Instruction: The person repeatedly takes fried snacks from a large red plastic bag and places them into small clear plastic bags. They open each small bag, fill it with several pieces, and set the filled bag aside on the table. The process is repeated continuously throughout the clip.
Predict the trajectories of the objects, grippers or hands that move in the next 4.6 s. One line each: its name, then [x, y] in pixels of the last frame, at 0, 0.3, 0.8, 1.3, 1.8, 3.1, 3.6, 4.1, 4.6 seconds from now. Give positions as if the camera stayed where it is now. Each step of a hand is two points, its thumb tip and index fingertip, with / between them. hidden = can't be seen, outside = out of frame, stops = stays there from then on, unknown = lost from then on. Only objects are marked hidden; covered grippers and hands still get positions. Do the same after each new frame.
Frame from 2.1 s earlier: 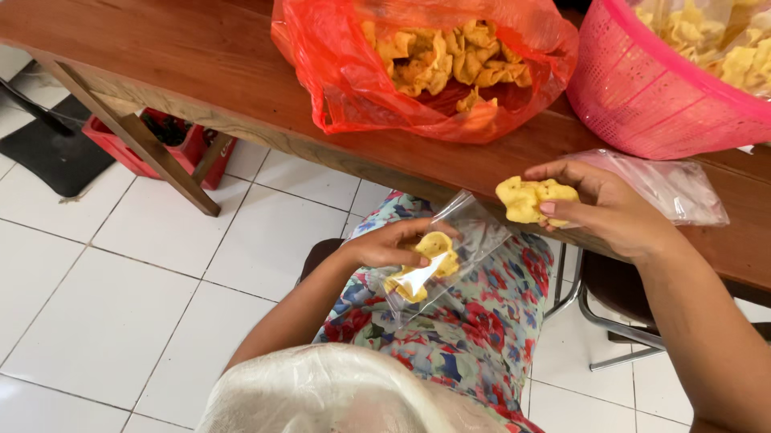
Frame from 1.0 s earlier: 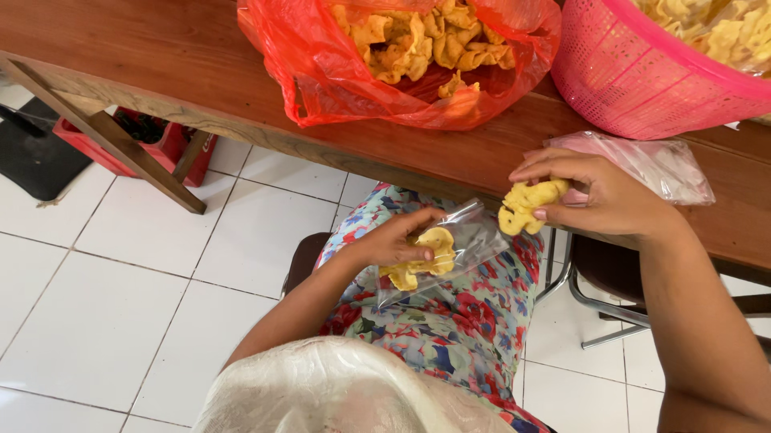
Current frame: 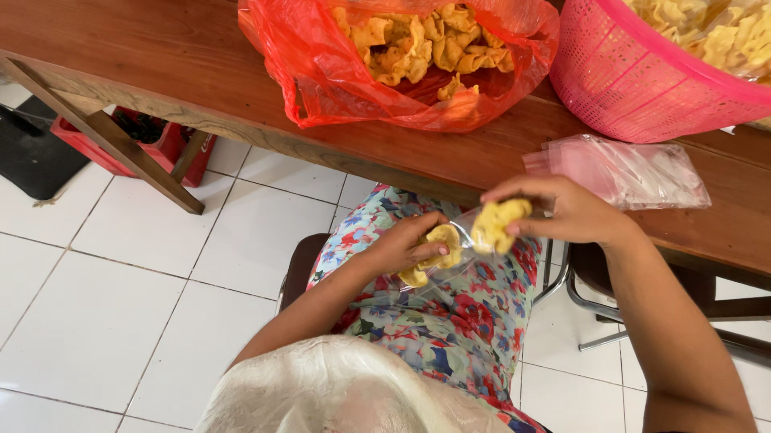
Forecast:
small clear plastic bag: [443, 254] [445, 248] [444, 239] [430, 263] [432, 266] [419, 248] [440, 264] [416, 251] [425, 251]
yellow fried cracker: [499, 224] [490, 216] [470, 210] [454, 239] [464, 248] [492, 154] [454, 191] [514, 195] [512, 209]
left hand: [450, 251]/[448, 231] [455, 245]/[447, 219] [454, 238]/[435, 211] [442, 222]/[445, 214] [455, 218]/[448, 215] [388, 244]/[452, 254] [417, 248]/[459, 264] [398, 256]/[434, 231] [422, 268]/[434, 227]
right hand: [509, 235]/[488, 205] [501, 228]/[489, 194] [472, 239]/[473, 187] [468, 249]/[464, 225] [477, 262]/[487, 243] [526, 174]/[506, 159] [492, 215]/[472, 195] [553, 215]/[531, 197] [543, 244]/[539, 226]

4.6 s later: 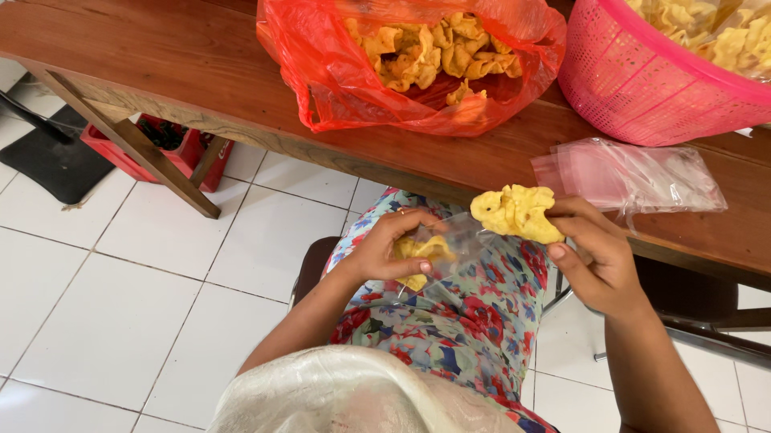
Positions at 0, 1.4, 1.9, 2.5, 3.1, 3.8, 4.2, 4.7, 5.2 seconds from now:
small clear plastic bag: [431, 254] [442, 259] [439, 273] [428, 271] [434, 251] [430, 269] [427, 266] [444, 269] [460, 264]
yellow fried cracker: [517, 213] [469, 249] [467, 269] [448, 258] [449, 234] [444, 258] [444, 261] [464, 256] [469, 267]
left hand: [428, 270]/[440, 231] [446, 259]/[449, 238] [442, 274]/[448, 247] [441, 242]/[443, 238] [439, 207]/[438, 211] [453, 222]/[450, 220] [461, 223]/[461, 208] [447, 284]/[464, 239] [455, 297]/[465, 237]
right hand: [547, 247]/[543, 230] [498, 247]/[484, 247] [496, 265]/[480, 263] [468, 240]/[471, 237] [469, 238]/[469, 227] [470, 241]/[471, 234] [471, 249]/[468, 245] [487, 272]/[491, 257] [493, 299]/[481, 265]

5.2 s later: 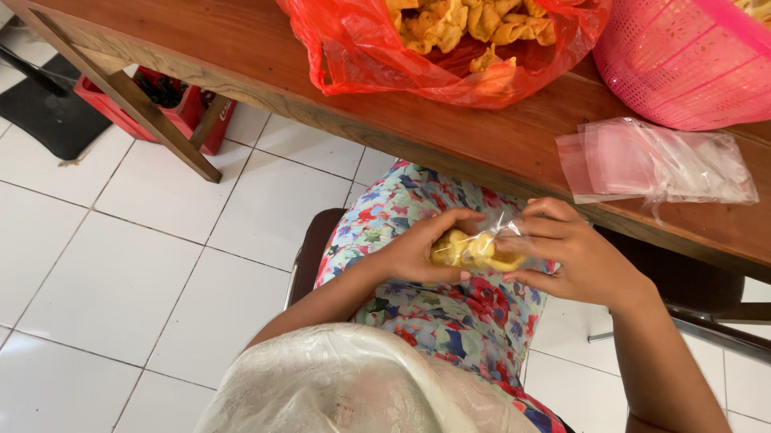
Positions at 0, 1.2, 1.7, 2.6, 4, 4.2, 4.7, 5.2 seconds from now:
small clear plastic bag: [475, 247] [472, 261] [462, 250] [439, 246] [436, 253] [435, 252] [450, 239] [445, 249]
yellow fried cracker: [484, 250] [465, 261] [468, 242] [446, 235] [445, 245] [442, 244] [458, 226] [452, 239]
left hand: [467, 280]/[481, 217] [469, 296]/[474, 231] [462, 256]/[468, 210] [440, 207]/[440, 209] [458, 226]/[444, 222] [454, 238]/[443, 227] [454, 204]/[440, 199] [461, 214]/[469, 213]
right hand: [509, 284]/[498, 249] [506, 298]/[500, 287] [488, 263]/[477, 240] [474, 237]/[471, 226] [469, 232]/[469, 224] [476, 245]/[479, 228] [487, 203]/[488, 203] [483, 204]/[487, 210]

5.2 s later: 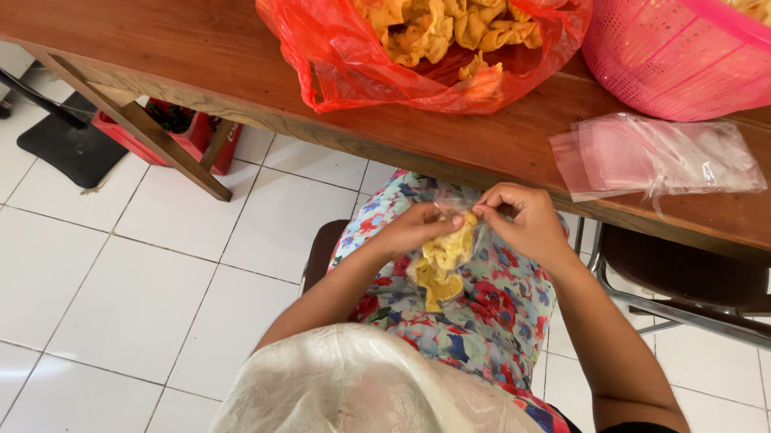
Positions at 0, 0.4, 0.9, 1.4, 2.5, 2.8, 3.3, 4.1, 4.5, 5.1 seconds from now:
small clear plastic bag: [445, 254] [449, 221] [450, 198] [452, 201] [451, 197] [447, 208] [456, 237] [475, 227] outside outside
yellow fried cracker: [451, 243] [452, 202] [448, 182] [451, 181] [447, 182] [447, 194] [461, 228] [484, 221] outside outside
left hand: [459, 218]/[468, 216] [441, 174]/[458, 171] [424, 157]/[445, 148] [426, 155]/[449, 145] [423, 159]/[444, 152] [429, 165]/[446, 168] [460, 193]/[468, 182] [475, 174]/[493, 173] [475, 140]/[495, 139] [486, 150]/[502, 155]
right hand: [479, 207]/[484, 213] [486, 188]/[495, 161] [452, 240]/[449, 219] [457, 248]/[453, 223] [477, 241]/[485, 225] [473, 249]/[475, 236] [485, 202]/[485, 203] [517, 190]/[517, 194] outside outside

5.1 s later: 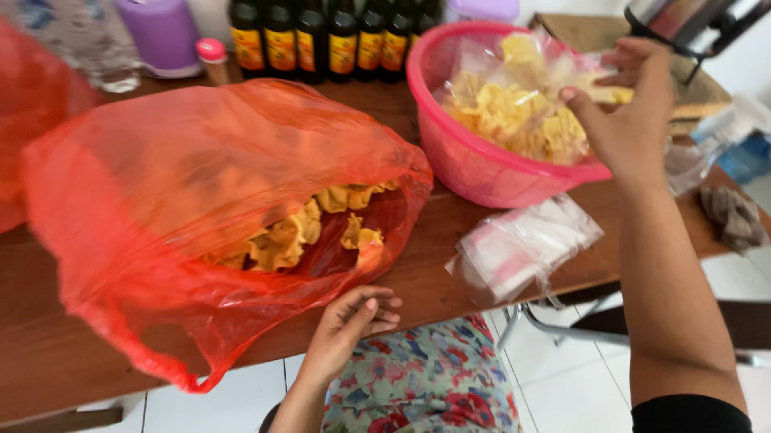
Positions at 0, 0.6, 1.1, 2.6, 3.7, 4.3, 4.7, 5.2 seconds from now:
small clear plastic bag: [578, 94] [568, 120] [568, 120] hidden hidden hidden hidden hidden
yellow fried cracker: [605, 91] [603, 120] hidden hidden hidden hidden hidden hidden
small clear plastic bag: hidden [495, 265] [462, 284] [384, 345] [330, 372] [312, 366] [347, 362] [379, 372]
long yellow fried cracker: hidden hidden hidden hidden hidden [318, 223] [461, 268] [408, 308]
left hand: [373, 301]/[390, 294] [372, 319]/[390, 314] [399, 332]/[403, 312] [356, 342]/[336, 351] [346, 398]/[343, 327] [309, 424]/[320, 316] [345, 418]/[345, 305] [378, 404]/[386, 301]
right hand: [574, 97]/[621, 62] [474, 287]/[487, 261] [454, 298]/[460, 293] [397, 368]/[398, 351] [356, 345]/[350, 320] [369, 216]/[354, 204] [465, 216]/[450, 208] [409, 282]/[407, 269]

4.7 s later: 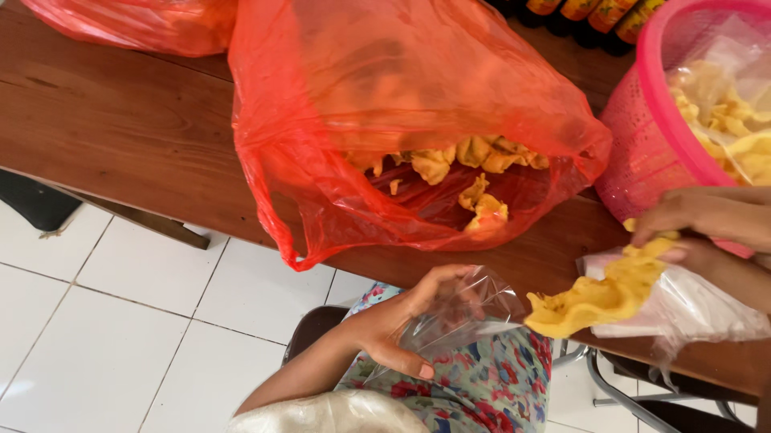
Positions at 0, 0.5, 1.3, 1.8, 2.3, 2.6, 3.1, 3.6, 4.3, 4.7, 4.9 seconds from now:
small clear plastic bag: [451, 325] [475, 351] [465, 349] [465, 351] [459, 352] [458, 351] [450, 369] [435, 357] [466, 411] outside outside
long yellow fried cracker: [600, 292] [559, 314] [538, 291] [527, 280] [512, 287] [499, 295] [469, 344] [460, 291] [495, 371] outside outside
left hand: [431, 376]/[469, 269] [468, 382]/[506, 285] [459, 364]/[503, 289] [454, 357]/[497, 293] [447, 346]/[498, 306] [450, 344]/[496, 314] [450, 354]/[497, 323] [475, 341]/[472, 278] [472, 359]/[484, 346] [473, 418]/[474, 383] outside/[468, 428]
right hand: [640, 241]/[625, 223] [580, 290]/[577, 273] [545, 257]/[560, 254] [530, 247]/[536, 243] [520, 259]/[523, 256] [500, 269]/[503, 263] [472, 315]/[473, 302] [481, 340]/[480, 319] [514, 341]/[516, 327] [539, 410]/[544, 398] outside

